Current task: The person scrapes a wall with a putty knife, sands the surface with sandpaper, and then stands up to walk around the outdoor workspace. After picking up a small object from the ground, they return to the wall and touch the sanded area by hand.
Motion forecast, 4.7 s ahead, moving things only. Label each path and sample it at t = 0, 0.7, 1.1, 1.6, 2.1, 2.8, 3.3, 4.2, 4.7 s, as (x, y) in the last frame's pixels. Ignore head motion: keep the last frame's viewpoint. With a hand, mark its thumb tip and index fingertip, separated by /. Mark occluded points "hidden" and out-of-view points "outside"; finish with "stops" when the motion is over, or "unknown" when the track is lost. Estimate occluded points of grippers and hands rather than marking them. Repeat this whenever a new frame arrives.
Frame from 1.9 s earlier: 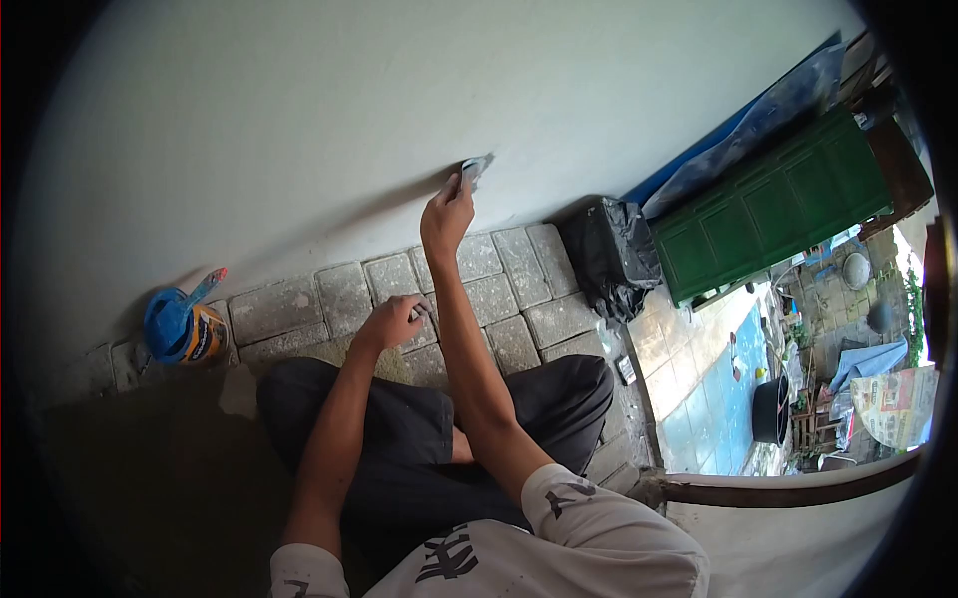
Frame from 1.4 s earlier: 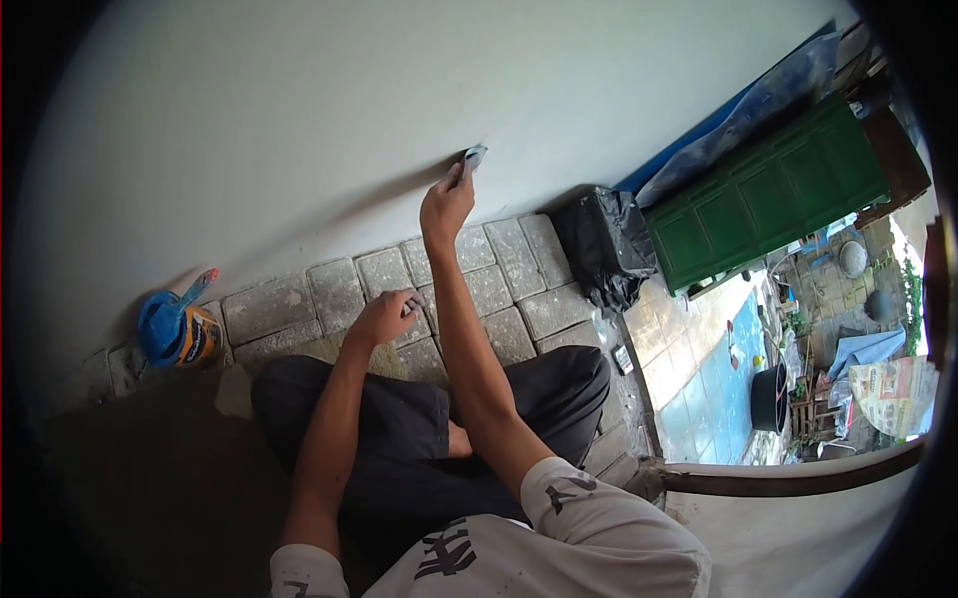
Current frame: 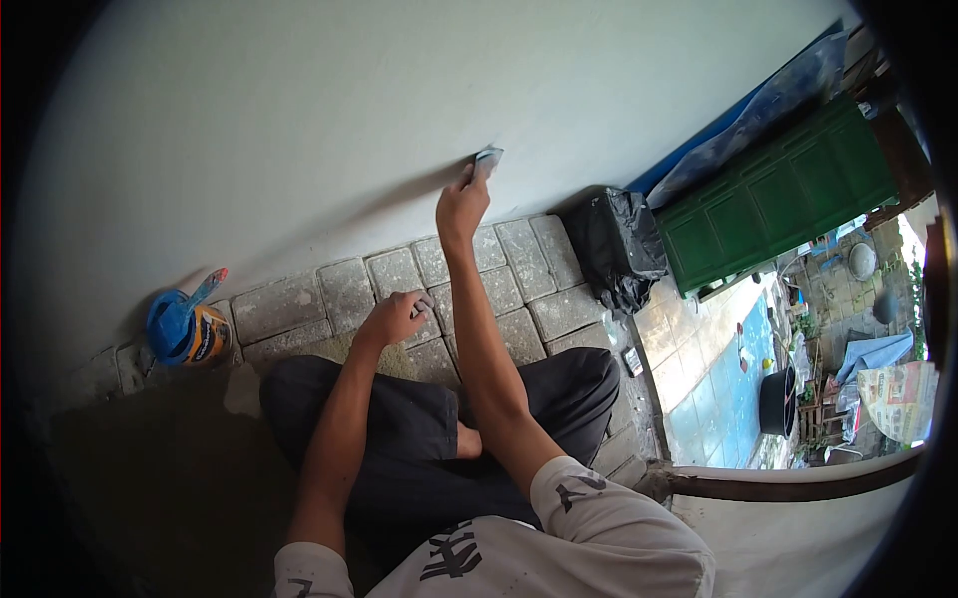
reddish-brown sandpaper piece: (486, 160) (475, 177) (473, 185) (474, 185) (479, 165) (489, 148) stops
right hand: (469, 164)/(469, 161) (457, 183)/(457, 181) (463, 186)/(455, 191) (464, 188)/(455, 193) (464, 169)/(452, 178) (477, 152)/(467, 156) stops

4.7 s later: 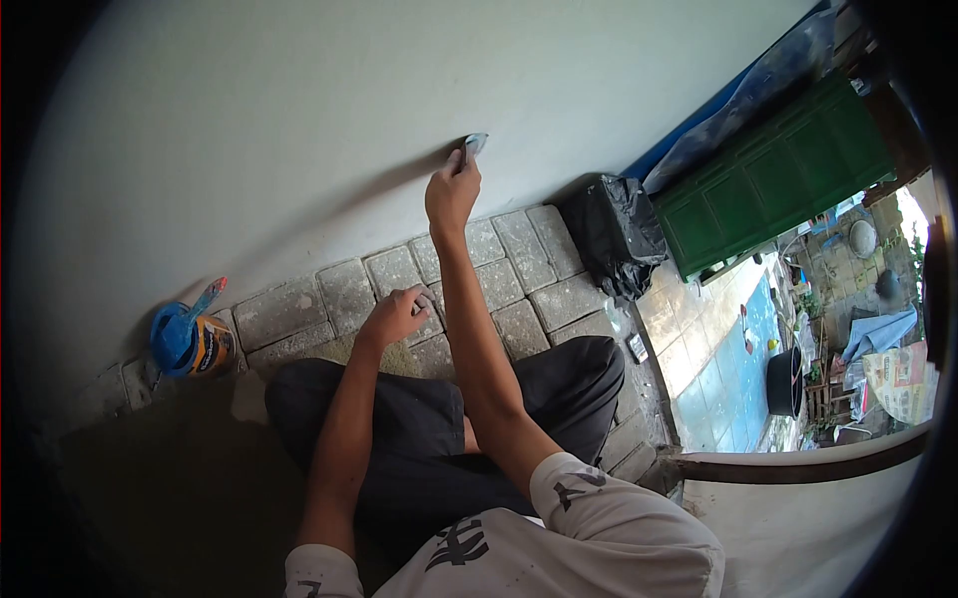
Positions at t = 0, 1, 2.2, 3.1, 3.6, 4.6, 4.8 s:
reddish-brown sandpaper piece: (473, 145) (476, 148) (475, 150) (471, 168) (465, 169) (463, 183) (465, 181)
right hand: (462, 150)/(453, 155) (465, 151)/(456, 154) (461, 154)/(454, 157) (459, 169)/(451, 174) (456, 172)/(446, 176) (451, 184)/(443, 189) (453, 183)/(444, 188)

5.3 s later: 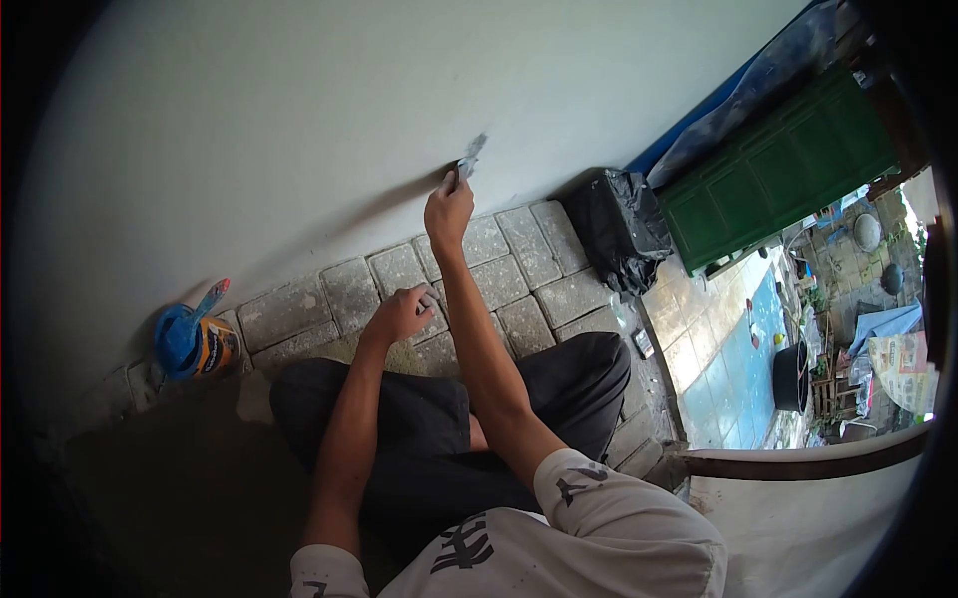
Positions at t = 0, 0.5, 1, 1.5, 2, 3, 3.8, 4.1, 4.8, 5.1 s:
reddish-brown sandpaper piece: (464, 167) (470, 170) (472, 161) (471, 153) (481, 146) (471, 149) (442, 326) (430, 328) (418, 338) (423, 328)
left hand: (432, 309)/(432, 296) (429, 309)/(431, 293) (431, 309)/(432, 295) (431, 309)/(430, 298) (434, 311)/(434, 300) (432, 309)/(431, 295) (414, 301)/(413, 295) (409, 308)/(409, 301) (414, 329)/(408, 322) (412, 322)/(409, 308)
right hand: (452, 169)/(447, 172) (454, 174)/(450, 178) (460, 163)/(455, 165) (457, 155)/(450, 160) (465, 150)/(459, 156) (463, 160)/(468, 150) (469, 320)/(453, 317) (454, 327)/(442, 323) (454, 342)/(450, 330) (455, 330)/(455, 320)

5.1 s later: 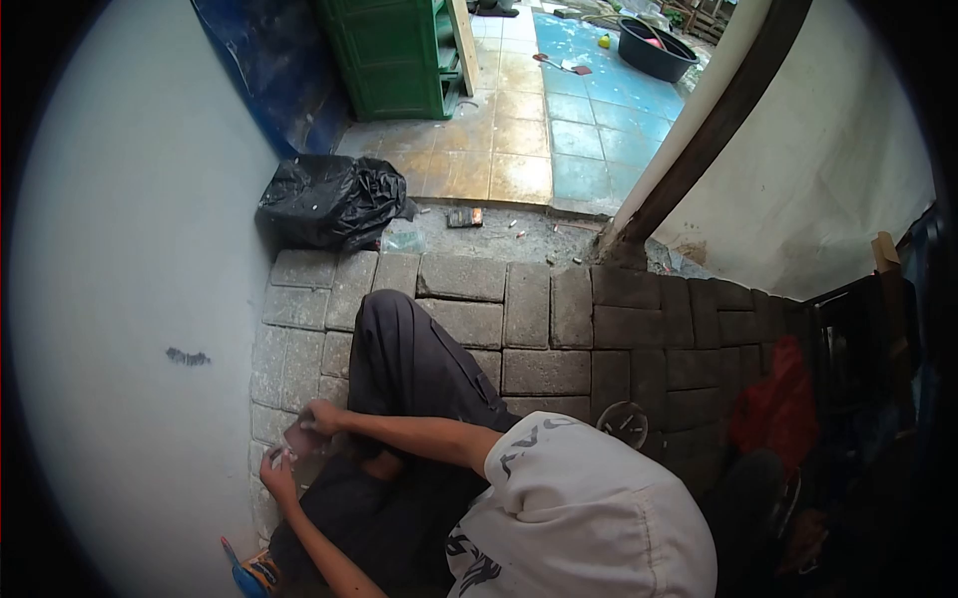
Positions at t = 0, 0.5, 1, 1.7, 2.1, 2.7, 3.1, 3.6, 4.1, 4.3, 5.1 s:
reddish-brown sandpaper piece: (305, 438) (286, 417) (291, 410) (291, 410) (291, 410) (291, 410) (291, 410) (291, 410) hidden hidden hidden
left hand: (285, 451)/(277, 446) (279, 461)/(264, 451) (280, 557)/(268, 552) (397, 572)/(389, 570) (395, 568)/(388, 566) (397, 566)/(393, 564) (408, 560)/(408, 559) (367, 527)/(367, 529) (193, 0)/(208, 21) (85, 86)/(96, 123) (149, 15)/(154, 45)
right hand: (302, 427)/(300, 419) (282, 407)/(284, 408) (303, 430)/(308, 431) (271, 196)/(261, 203) (128, 328)/(142, 318) (187, 333)/(193, 320) (300, 324)/(304, 316) (401, 258)/(404, 262) (788, 276)/(780, 307) (812, 105)/(804, 132) (763, 18)/(748, 32)

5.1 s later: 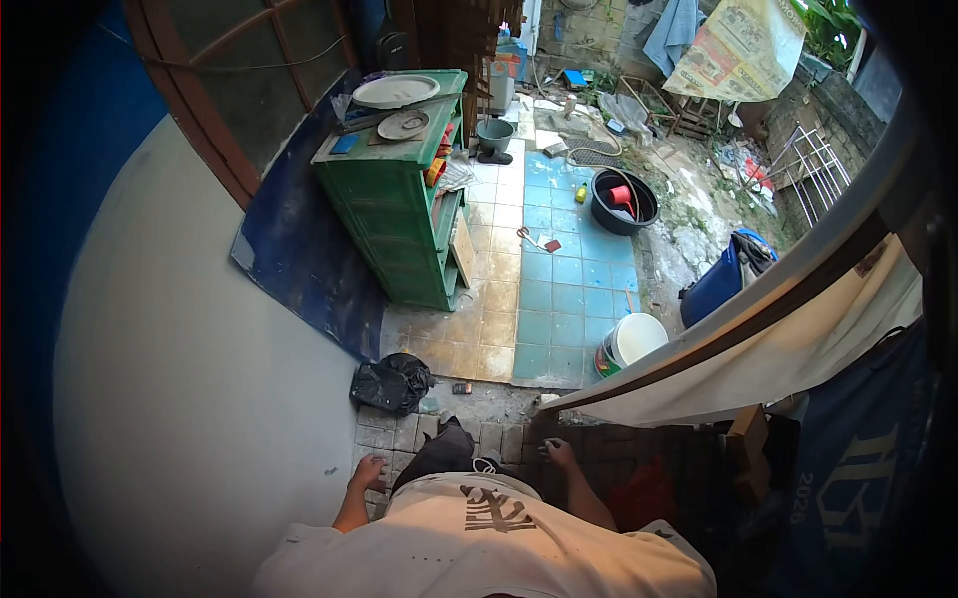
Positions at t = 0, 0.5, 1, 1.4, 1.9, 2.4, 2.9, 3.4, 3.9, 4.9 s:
left hand: (384, 459)/(384, 458) (427, 336)/(428, 325) (438, 304)/(441, 300) (488, 234)/(490, 234) (552, 169)/(554, 172) (562, 109)/(565, 112) (575, 103)/(576, 105) (580, 104)/(579, 106) (580, 106)/(579, 108) (561, 116)/(560, 119)
right hand: (544, 442)/(540, 441) (512, 347)/(514, 339) (521, 313)/(524, 317) (554, 219)/(553, 223) (595, 200)/(591, 204) (595, 220)/(592, 224) (636, 151)/(634, 154) (615, 131)/(611, 132) (635, 163)/(634, 167) (625, 164)/(623, 169)

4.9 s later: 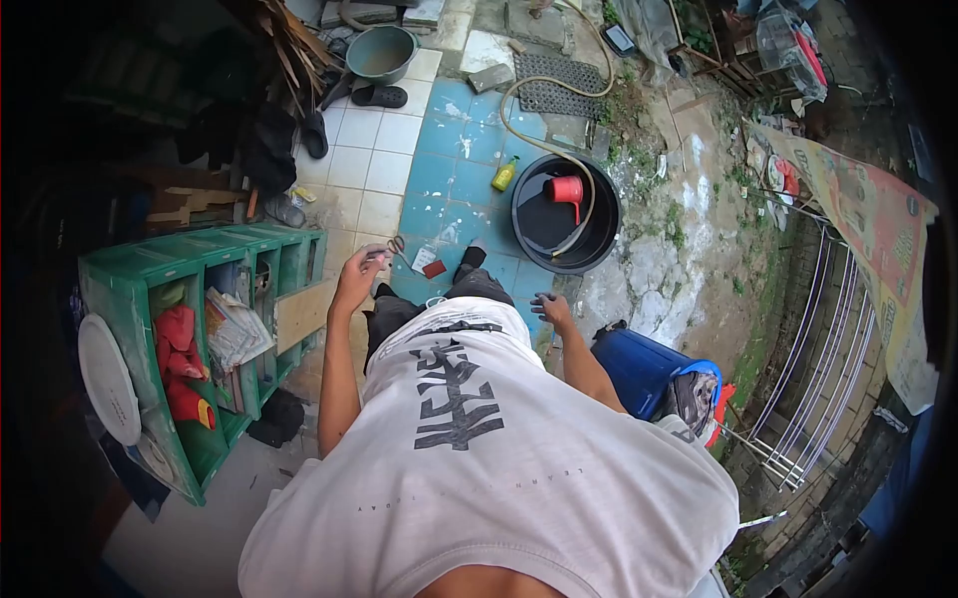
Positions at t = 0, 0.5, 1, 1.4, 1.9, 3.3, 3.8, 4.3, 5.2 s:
left hand: (382, 258)/(385, 248) (299, 293)/(303, 282) (247, 353)/(247, 340) (260, 332)/(262, 319) (291, 281)/(297, 268) (298, 268)/(303, 255) (293, 272)/(299, 260) (272, 316)/(278, 305) (290, 464)/(290, 453)
right hand: (538, 295)/(533, 294) (426, 258)/(421, 250) (284, 299)/(282, 293) (321, 283)/(315, 277) (422, 229)/(418, 220) (584, 180)/(600, 167) (448, 275)/(451, 261) (399, 336)/(399, 324) (380, 465)/(379, 453)

